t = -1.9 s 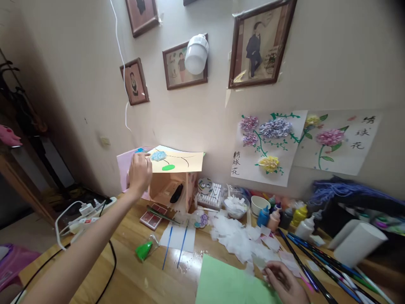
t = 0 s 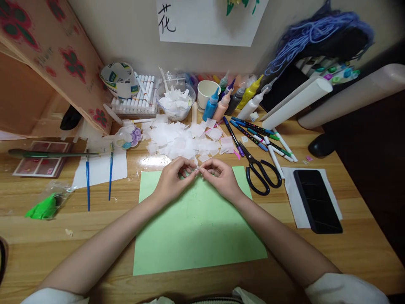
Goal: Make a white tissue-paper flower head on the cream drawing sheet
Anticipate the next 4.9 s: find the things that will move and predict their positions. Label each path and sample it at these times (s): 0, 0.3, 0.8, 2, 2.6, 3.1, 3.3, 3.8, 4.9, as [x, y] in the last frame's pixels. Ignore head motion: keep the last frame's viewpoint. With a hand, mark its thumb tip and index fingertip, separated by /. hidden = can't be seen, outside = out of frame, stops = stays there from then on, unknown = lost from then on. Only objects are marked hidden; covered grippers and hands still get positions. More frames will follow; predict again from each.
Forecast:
left hand: [197, 171]/[195, 168] [196, 171]/[195, 171] [196, 170]/[195, 170] [196, 172]/[194, 170] [194, 172]/[193, 173] [193, 173]/[193, 172] [193, 173]/[193, 173] [193, 174]/[193, 176] [195, 176]/[192, 177]
right hand: [199, 169]/[200, 170] [198, 170]/[198, 169] [199, 170]/[199, 169] [198, 171]/[198, 171] [198, 172]/[198, 171] [198, 174]/[197, 173] [198, 175]/[198, 175] [197, 176]/[198, 176] [200, 176]/[201, 180]

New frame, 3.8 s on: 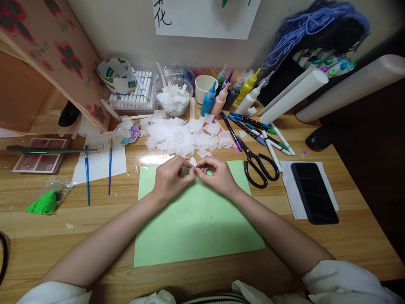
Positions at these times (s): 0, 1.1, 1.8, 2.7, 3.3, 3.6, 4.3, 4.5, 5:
left hand: [191, 168]/[191, 170] [193, 170]/[191, 171] [192, 170]/[190, 171] [179, 163]/[176, 166] [194, 168]/[193, 169] [194, 167]/[193, 167] [194, 168]/[193, 167] [194, 169]/[193, 167] [194, 166]/[192, 164]
right hand: [195, 170]/[196, 170] [198, 170]/[199, 174] [198, 170]/[199, 174] [204, 162]/[205, 165] [199, 167]/[197, 167] stops

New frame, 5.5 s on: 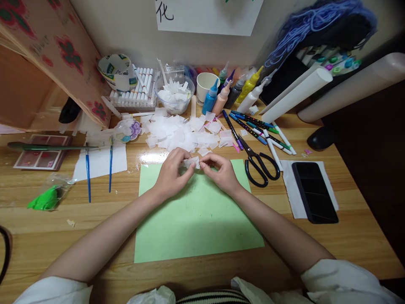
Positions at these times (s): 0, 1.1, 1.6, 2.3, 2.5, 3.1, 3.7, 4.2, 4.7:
small white tissue-paper piece: [192, 163] [193, 163] [193, 164] [194, 164] [194, 164] [194, 162] [197, 164] [197, 165] [184, 163]
left hand: [195, 164]/[192, 164] [195, 164]/[192, 165] [196, 165]/[193, 165] [195, 166]/[193, 165] [195, 166]/[193, 165] [194, 163]/[190, 160] [198, 169]/[197, 163] [196, 168]/[197, 165] [177, 149]/[179, 152]
right hand: [200, 164]/[199, 166] [200, 165]/[200, 168] [200, 164]/[201, 168] [200, 164]/[201, 168] [200, 164]/[201, 168] [200, 165]/[200, 167] [201, 165]/[200, 167] [200, 165]/[200, 167] [211, 153]/[211, 155]

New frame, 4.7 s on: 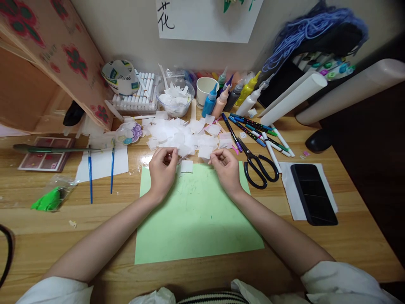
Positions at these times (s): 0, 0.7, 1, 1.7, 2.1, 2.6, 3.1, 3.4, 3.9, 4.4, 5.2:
small white tissue-paper piece: [186, 166] [186, 166] [182, 159] [192, 162] [193, 166] [194, 164] [195, 161] [195, 162] stops
left hand: [177, 151]/[179, 154] [170, 155]/[171, 148] [183, 161]/[185, 157] [190, 161]/[186, 154] [191, 163]/[187, 159] [190, 163]/[188, 155] [191, 163]/[192, 163] [194, 166]/[192, 167] [191, 164]/[189, 168] stops
right hand: [211, 155]/[211, 157] [196, 168]/[190, 163] [194, 170]/[185, 160] [197, 164]/[193, 166] [197, 165]/[195, 166] [200, 163]/[195, 161] [200, 159]/[199, 161] [198, 162]/[197, 164] [197, 165]/[195, 164] [196, 167]/[196, 167] [198, 166]/[198, 168]

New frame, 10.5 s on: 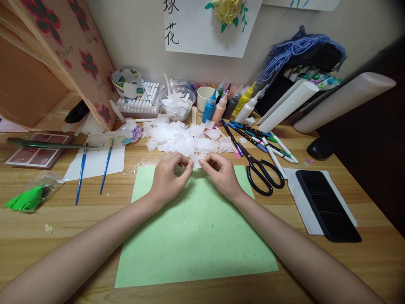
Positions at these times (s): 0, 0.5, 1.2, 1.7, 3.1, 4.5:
cream drawing sheet with blue flower: hidden hidden outside outside outside [203, 179]
pile of white tissue-paper squares: [178, 138] [178, 138] [178, 139] [182, 142] [160, 148] hidden
left hand: [192, 163]/[188, 170] [185, 156]/[182, 164] [189, 167]/[186, 168] [177, 156]/[165, 132] [9, 65]/[47, 70] [100, 149]/[138, 164]
right hand: [199, 161]/[205, 170] [202, 158]/[207, 167] [207, 157]/[208, 150] [195, 165]/[195, 155] outside/[62, 18] [287, 192]/[276, 185]

